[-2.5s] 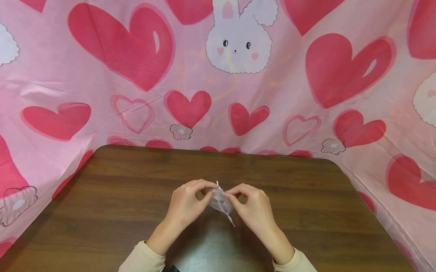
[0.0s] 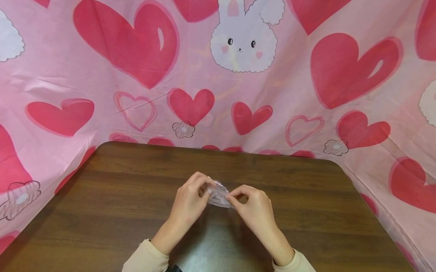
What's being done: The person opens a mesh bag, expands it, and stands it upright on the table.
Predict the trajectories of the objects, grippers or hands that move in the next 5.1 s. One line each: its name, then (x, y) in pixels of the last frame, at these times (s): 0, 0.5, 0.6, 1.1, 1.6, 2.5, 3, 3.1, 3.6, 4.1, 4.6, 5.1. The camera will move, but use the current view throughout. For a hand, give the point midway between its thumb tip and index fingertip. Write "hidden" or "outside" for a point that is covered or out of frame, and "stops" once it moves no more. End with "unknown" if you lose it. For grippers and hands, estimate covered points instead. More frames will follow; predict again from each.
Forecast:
small white mesh drawstring bag: (219, 195) (224, 202) (224, 202) (220, 200) (219, 197) (219, 200) (222, 205) (222, 205) (219, 200) (219, 202) (218, 200) (221, 205)
left hand: (212, 190) (223, 201) (223, 200) (214, 195) (214, 195) (215, 195) (223, 201) (222, 201) (216, 196) (217, 197) (214, 195) (220, 199)

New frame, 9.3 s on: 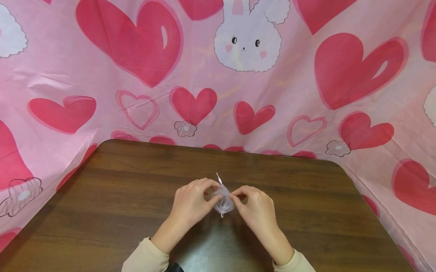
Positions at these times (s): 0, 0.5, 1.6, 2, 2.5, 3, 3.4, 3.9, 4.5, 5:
small white mesh drawstring bag: (223, 200) (222, 204) (223, 205) (221, 199) (223, 197) (219, 185) (227, 184) (229, 185) (224, 189) (222, 199)
left hand: (220, 194) (220, 194) (218, 198) (214, 193) (214, 193) (207, 182) (215, 186) (215, 188) (210, 179) (213, 195)
right hand: (232, 198) (229, 198) (231, 200) (230, 200) (232, 197) (235, 193) (241, 186) (245, 184) (241, 187) (236, 196)

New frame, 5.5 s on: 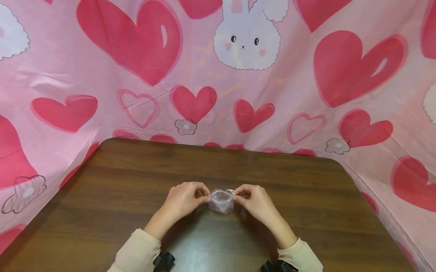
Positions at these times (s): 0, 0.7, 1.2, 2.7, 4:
right hand: (233, 199) (234, 195) (223, 193) (225, 191) (229, 198)

